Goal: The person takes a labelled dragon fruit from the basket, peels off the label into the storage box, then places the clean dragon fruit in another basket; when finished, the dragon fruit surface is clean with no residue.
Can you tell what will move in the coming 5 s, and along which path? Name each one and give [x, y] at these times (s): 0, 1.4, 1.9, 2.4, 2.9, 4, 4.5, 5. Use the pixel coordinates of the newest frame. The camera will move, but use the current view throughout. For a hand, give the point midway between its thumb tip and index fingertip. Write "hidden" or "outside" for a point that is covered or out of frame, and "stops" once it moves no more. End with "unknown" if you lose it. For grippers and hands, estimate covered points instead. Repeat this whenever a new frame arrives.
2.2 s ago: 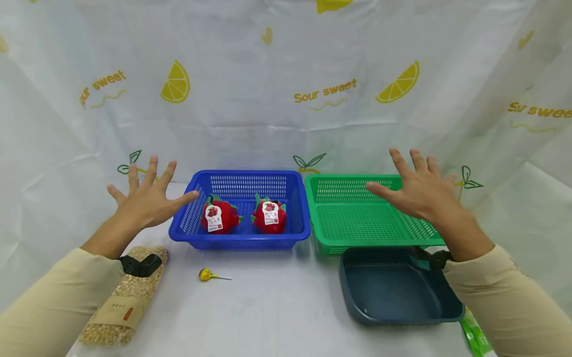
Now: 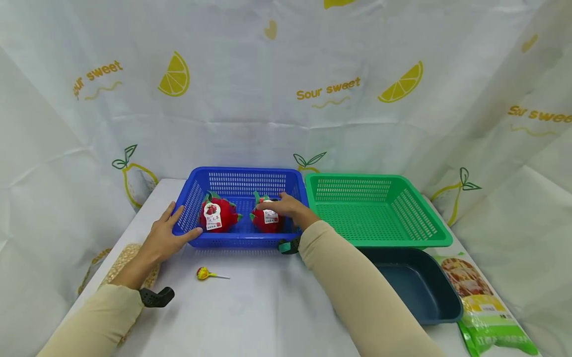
red dragon fruit: [267, 216] [275, 201] [287, 243] [285, 280] [284, 286] [282, 286] [286, 286] [288, 287]
white fruit label: [270, 214] [282, 192] [300, 234] [296, 274] [290, 279] stops
right hand: [276, 200] [282, 191] [292, 233] [289, 275] [287, 282] [291, 276] [293, 274] [292, 264]

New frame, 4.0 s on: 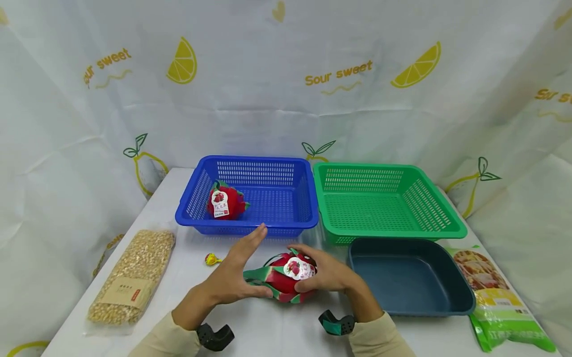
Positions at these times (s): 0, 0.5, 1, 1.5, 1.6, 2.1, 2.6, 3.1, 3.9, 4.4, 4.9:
white fruit label: [299, 269] [298, 269] [298, 271] [299, 271] [299, 271] [302, 271] [328, 245] [378, 282] [371, 272] stops
left hand: [275, 261] [298, 275] stops
right hand: [297, 266] [299, 264] [298, 254] [295, 267] [296, 268] [300, 265] [336, 244] [387, 273] [380, 270] [415, 242] [461, 209]

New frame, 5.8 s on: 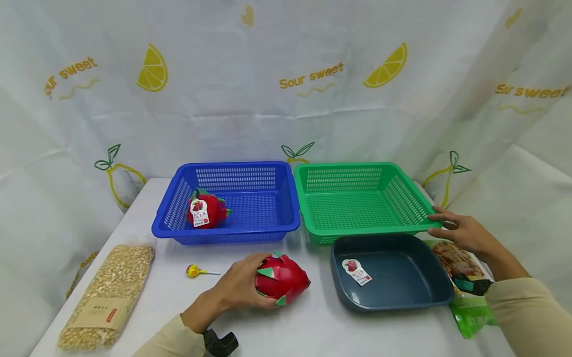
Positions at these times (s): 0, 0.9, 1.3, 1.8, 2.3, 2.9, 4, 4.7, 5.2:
red dragon fruit: [280, 280] [377, 187] [393, 187] [395, 209] [362, 217] stops
left hand: [283, 278] [363, 185] [388, 187] [388, 209] [393, 192] [348, 155] [214, 195] [179, 215] [181, 218]
right hand: [437, 225] [436, 224] [438, 225] [437, 226] [437, 226] [437, 224] [436, 224] [436, 225] [441, 210]

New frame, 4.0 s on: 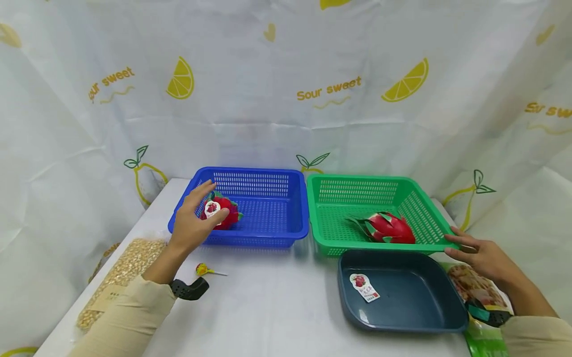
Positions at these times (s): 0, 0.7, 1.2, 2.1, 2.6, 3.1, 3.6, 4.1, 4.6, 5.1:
red dragon fruit: [221, 213] [221, 213] [221, 213] [221, 213] [221, 213] [216, 211] [220, 211] [241, 209] [248, 196] [258, 218]
white fruit label: [212, 210] [212, 210] [212, 210] [212, 210] [212, 210] [212, 210] [217, 209] [241, 202] [253, 189] [273, 212]
left hand: [227, 197] [194, 214] stops
right hand: [453, 244] [453, 244] [458, 229] [311, 180] [240, 190] [226, 203] [229, 207] [246, 203] [253, 193] [267, 214]

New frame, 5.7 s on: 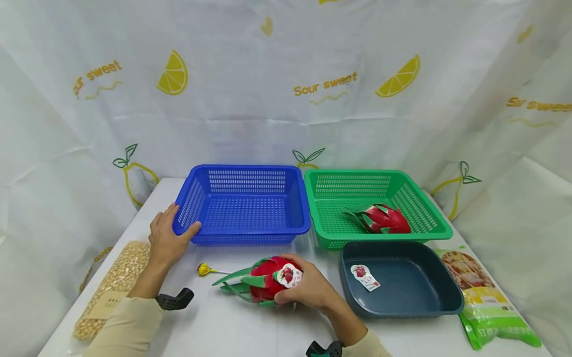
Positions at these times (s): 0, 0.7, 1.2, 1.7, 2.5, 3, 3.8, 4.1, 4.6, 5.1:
white fruit label: [290, 276] [290, 276] [289, 276] [288, 278] [290, 278] [332, 279] [389, 279] stops
left hand: [194, 215] [267, 270] [287, 283] stops
right hand: [282, 277] [285, 276] [285, 276] [293, 262] [286, 273] unknown

